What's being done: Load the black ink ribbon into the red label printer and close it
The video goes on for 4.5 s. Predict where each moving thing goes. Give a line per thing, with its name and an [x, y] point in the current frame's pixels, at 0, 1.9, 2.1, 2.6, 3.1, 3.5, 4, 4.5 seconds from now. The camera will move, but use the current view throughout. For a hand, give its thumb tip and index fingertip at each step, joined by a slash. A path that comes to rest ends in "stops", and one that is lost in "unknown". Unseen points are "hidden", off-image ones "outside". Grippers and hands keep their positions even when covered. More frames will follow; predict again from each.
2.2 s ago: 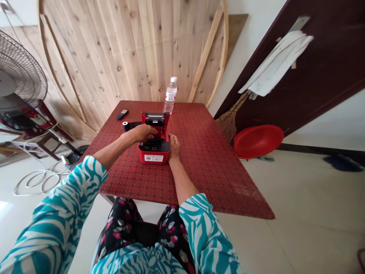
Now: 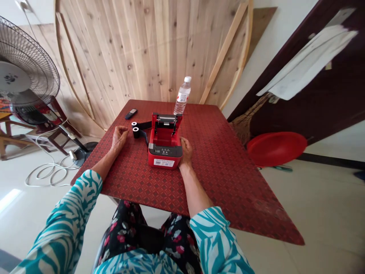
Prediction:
black ink ribbon roll: [135, 126] [163, 140] [162, 141] [165, 142] [165, 142] [166, 141] hidden hidden
left hand: [129, 131]/[126, 129] [160, 139]/[167, 139] [158, 141]/[165, 142] [162, 138]/[163, 141] [162, 147]/[162, 148] [161, 148]/[162, 150] [161, 148]/[158, 148] [161, 160]/[158, 138]
right hand: [181, 139]/[177, 138] [180, 139]/[175, 137] [180, 139]/[175, 136] [180, 139]/[176, 137] [182, 135]/[177, 135] [188, 124]/[177, 122] [190, 131]/[178, 133] unknown

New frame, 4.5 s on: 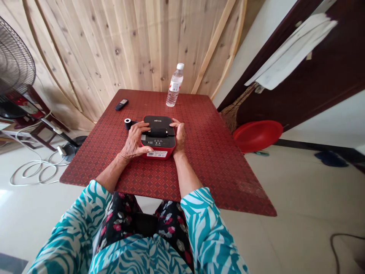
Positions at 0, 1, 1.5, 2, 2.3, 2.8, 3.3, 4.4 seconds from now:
left hand: [154, 152]/[151, 129] [150, 141]/[144, 125] [150, 141]/[146, 126] [143, 132]/[144, 126] [143, 132]/[143, 126] [144, 133]/[144, 126] [145, 132]/[143, 126] [155, 124]/[158, 121]

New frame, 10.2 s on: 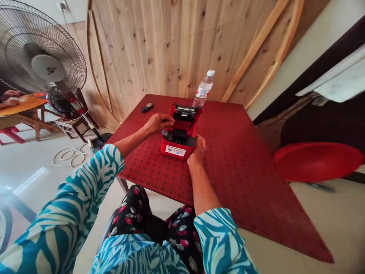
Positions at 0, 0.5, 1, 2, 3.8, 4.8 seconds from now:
black ink ribbon roll: [152, 124] [152, 124] [152, 124] [152, 124] [180, 125] [179, 131]
black ink ribbon roll: [180, 133] [180, 131] [180, 128] [151, 117] stops

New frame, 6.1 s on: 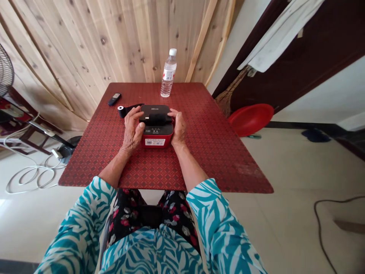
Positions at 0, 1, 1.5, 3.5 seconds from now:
right hand: [181, 113]/[167, 115] [175, 124]/[168, 121] stops

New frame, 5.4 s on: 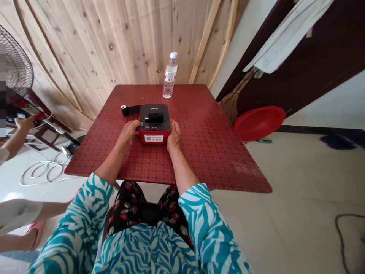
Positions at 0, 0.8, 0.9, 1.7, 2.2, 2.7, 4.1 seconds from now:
black ink ribbon roll: hidden [153, 121] [153, 121] [153, 120] [152, 118] [151, 119] [127, 118]
left hand: [141, 123]/[141, 124] [135, 127]/[134, 125] [136, 128]/[135, 126] [152, 118]/[156, 119] [154, 117]/[156, 117] [154, 113]/[158, 109] [127, 115]/[125, 108]

